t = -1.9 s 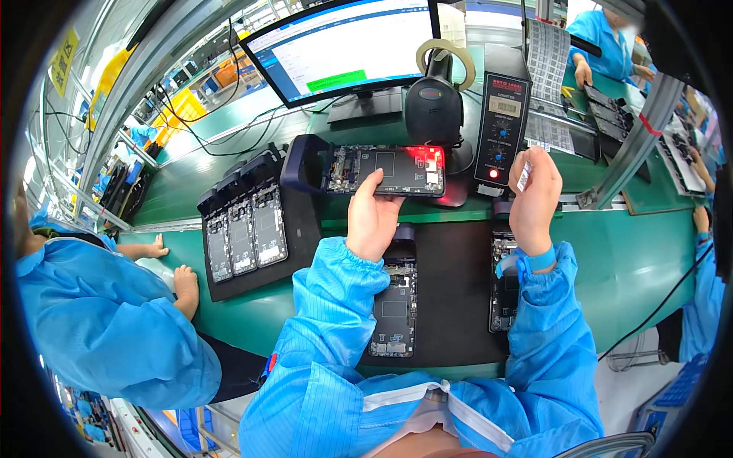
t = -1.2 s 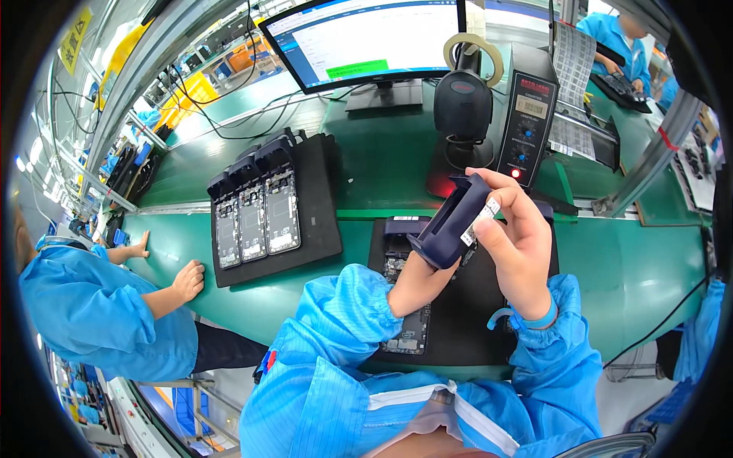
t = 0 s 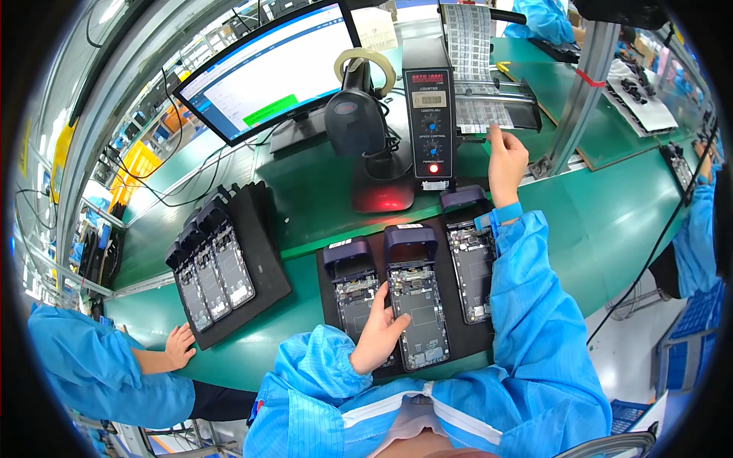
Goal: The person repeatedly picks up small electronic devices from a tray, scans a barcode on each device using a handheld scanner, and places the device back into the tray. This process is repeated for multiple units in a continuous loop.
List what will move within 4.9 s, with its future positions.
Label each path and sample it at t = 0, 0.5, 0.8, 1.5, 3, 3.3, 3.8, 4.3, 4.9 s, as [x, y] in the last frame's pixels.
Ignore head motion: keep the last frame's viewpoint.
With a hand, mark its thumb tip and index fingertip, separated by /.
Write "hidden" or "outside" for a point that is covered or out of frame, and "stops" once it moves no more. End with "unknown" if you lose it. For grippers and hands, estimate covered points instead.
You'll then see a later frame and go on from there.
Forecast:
dark purple open electronic device: [471, 259] [471, 259] [471, 259] [471, 259] [311, 195] [324, 207] [397, 251] [401, 273] [449, 274]
small white barcode label: [410, 227] [395, 234] stops
small white barcode label: hidden [475, 126] [391, 165] hidden [488, 301] [486, 260] [417, 267] [423, 282] [421, 204]
left hand: [408, 317]/[389, 283] [424, 341]/[414, 294] [438, 347]/[448, 310] [449, 344]/[456, 311] [322, 194]/[335, 185] [345, 214]/[351, 202] [407, 272]/[405, 244] [412, 287]/[402, 250] [392, 330]/[369, 280]
right hand: [494, 126]/[491, 140] [489, 123]/[482, 133] [405, 166]/[399, 172] [416, 202]/[421, 196] [503, 290]/[522, 269] [464, 273]/[496, 236] [402, 296]/[419, 247] [391, 302]/[391, 262] [494, 297]/[493, 267]

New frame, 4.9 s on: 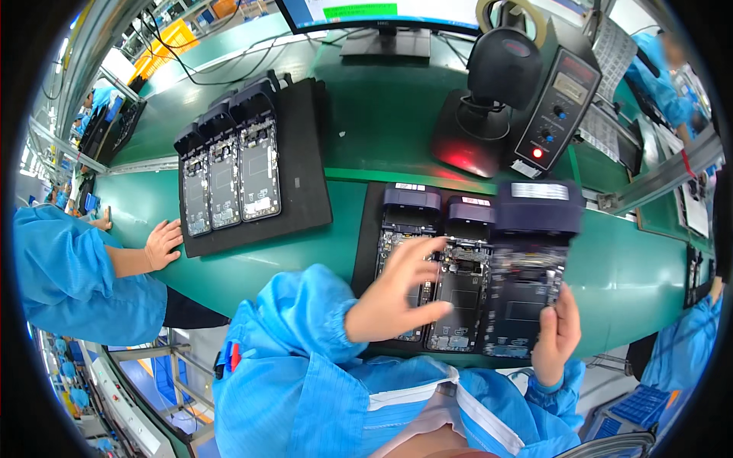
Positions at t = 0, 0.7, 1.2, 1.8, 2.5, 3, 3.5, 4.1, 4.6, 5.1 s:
dark purple open electronic device: [462, 277] [462, 277] [462, 277] [462, 277] [462, 277] [462, 277] [462, 277] [462, 277] [471, 270] [555, 289]
dark purple open electronic device: [527, 273] [517, 283] [513, 279] [513, 279] [513, 279] [513, 279] [513, 279] [513, 279] [504, 280] [575, 299]
dark purple open electronic device: [403, 254] [403, 254] [403, 254] [403, 254] [403, 254] [403, 254] [403, 254] [403, 254] [424, 255] [533, 276]
black foam tray: [460, 277] [460, 277] [460, 277] [460, 277] [460, 277] [460, 277] [460, 277] [460, 276] [463, 269] [551, 286]
small white barcode label: [476, 202] [476, 202] [476, 202] [476, 202] [476, 202] [476, 202] [476, 202] [476, 202] [480, 210] [571, 242]
small white barcode label: [539, 191] [527, 214] [527, 213] [527, 213] [527, 213] [527, 213] [527, 213] [527, 213] [517, 222] [591, 253]
left hand: [443, 308]/[440, 243] [381, 293]/[380, 254] [380, 275]/[378, 235] [414, 236]/[420, 188] [409, 230]/[419, 185] [400, 227]/[415, 188] [401, 227]/[413, 194] [382, 282]/[362, 238] [367, 261]/[391, 245] [490, 283]/[512, 262]
right hand: [547, 310]/[557, 280] [531, 312]/[537, 299] [533, 291]/[539, 297] [557, 241]/[549, 272] [557, 242]/[547, 273] [551, 241]/[544, 270] [579, 250]/[569, 243] [499, 299]/[494, 285] [387, 313]/[388, 287] [503, 297]/[510, 282]

